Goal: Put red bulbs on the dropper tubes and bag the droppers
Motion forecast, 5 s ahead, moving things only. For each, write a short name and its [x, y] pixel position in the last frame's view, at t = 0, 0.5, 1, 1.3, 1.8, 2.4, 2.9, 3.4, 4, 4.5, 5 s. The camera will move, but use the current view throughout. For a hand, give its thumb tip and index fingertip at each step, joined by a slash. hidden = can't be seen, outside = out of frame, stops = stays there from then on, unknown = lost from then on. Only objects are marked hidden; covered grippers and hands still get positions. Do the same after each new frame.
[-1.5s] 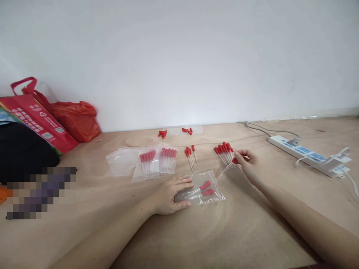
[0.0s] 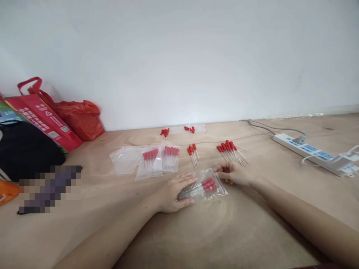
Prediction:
dropper with red bulb: [196, 152] [196, 152] [208, 149] [231, 150] [222, 163] [231, 161] [230, 163] [210, 174] [201, 181] hidden hidden
dropper with red bulb: hidden hidden hidden hidden hidden hidden hidden hidden hidden [196, 157] [214, 159]
left hand: [193, 204]/[198, 180] [193, 207]/[202, 187] [193, 206]/[202, 187] [194, 205]/[199, 182] [194, 205]/[199, 182] unknown
right hand: [214, 176]/[214, 176] [195, 148]/[198, 147] [200, 143]/[201, 144] [232, 145]/[233, 148] [223, 160]/[228, 160] [231, 158]/[238, 157] [230, 159]/[238, 157] [213, 172]/[215, 173] [211, 177]/[212, 182] [195, 156]/[195, 151] unknown

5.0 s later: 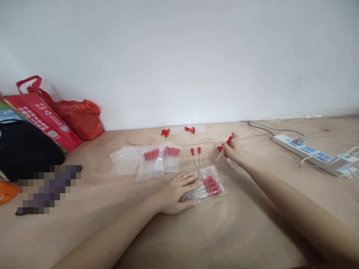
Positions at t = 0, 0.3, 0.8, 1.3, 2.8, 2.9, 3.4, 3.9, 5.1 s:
clear zip bag with droppers: [204, 185] [204, 185] [204, 184] [205, 185] [173, 154] [179, 156] stops
clear zip bag: hidden hidden hidden hidden hidden hidden [125, 157] [188, 182] [199, 185]
dropper with red bulb: [215, 160] [228, 162] [211, 173] [202, 179] hidden hidden hidden hidden hidden
dropper with red bulb: [200, 157] [200, 157] [200, 157] [200, 157] [200, 157] [200, 157] [200, 157] [200, 157] [212, 154]
left hand: [196, 207]/[203, 185] [196, 206]/[203, 184] [196, 205]/[201, 180] [195, 205]/[202, 182] [168, 148]/[158, 141] [160, 147]/[149, 142] [129, 161]/[122, 162] [177, 178]/[186, 169] [197, 209]/[204, 190]

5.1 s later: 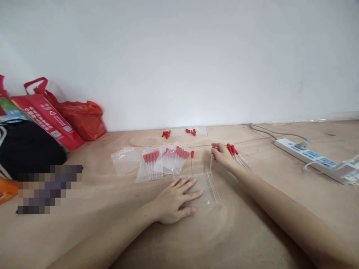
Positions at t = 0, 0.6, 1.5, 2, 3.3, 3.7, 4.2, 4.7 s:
dropper with red bulb: [212, 157] [225, 173] [209, 186] [207, 186] [198, 191] [203, 195] [208, 186] [208, 186]
dropper with red bulb: [192, 161] [192, 161] [192, 161] [192, 161] [192, 161] [192, 161] [192, 161] [207, 163]
left hand: [196, 213]/[203, 194] [196, 213]/[204, 192] [195, 220]/[207, 200] [192, 204]/[198, 186] [192, 201]/[199, 187] stops
right hand: [213, 149]/[211, 145] [227, 165]/[229, 163] [212, 185]/[217, 181] [212, 184]/[217, 183] [210, 197]/[209, 185] [215, 192]/[209, 184] [202, 160]/[204, 158] unknown

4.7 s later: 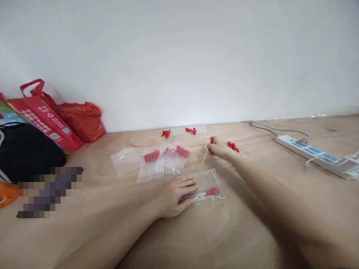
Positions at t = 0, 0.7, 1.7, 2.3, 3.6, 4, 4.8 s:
clear zip bag: [203, 187] [208, 179] stops
dropper with red bulb: [208, 161] [232, 164] [208, 180] [206, 179] [206, 179] [206, 179] hidden
dropper with red bulb: hidden hidden hidden hidden [235, 158] [232, 162] [207, 178]
left hand: [194, 202]/[199, 188] [201, 193]/[204, 176] [200, 193]/[204, 174] [201, 192]/[206, 180] [199, 193]/[204, 180] [199, 192]/[204, 180] [198, 192]/[203, 173]

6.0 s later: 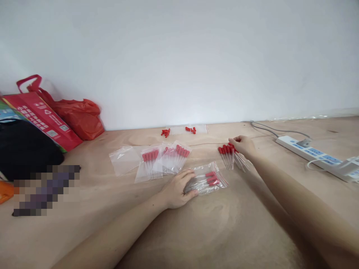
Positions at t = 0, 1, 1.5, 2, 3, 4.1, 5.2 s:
dropper with red bulb: [233, 152] [209, 172] [205, 180] [204, 179] [205, 178] hidden hidden
right hand: [229, 140]/[232, 144] [218, 165]/[218, 163] [214, 175]/[211, 177] [213, 171]/[211, 177] [213, 174]/[212, 173] unknown

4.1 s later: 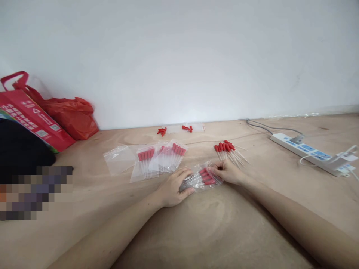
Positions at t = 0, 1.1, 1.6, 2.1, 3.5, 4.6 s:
dropper with red bulb: hidden [235, 150] [237, 146] [246, 130] [234, 167] [216, 173]
left hand: [193, 190]/[195, 174] [194, 192]/[198, 175] [193, 192]/[198, 175] [194, 192]/[198, 175] [192, 192]/[200, 181] [192, 193]/[200, 179]

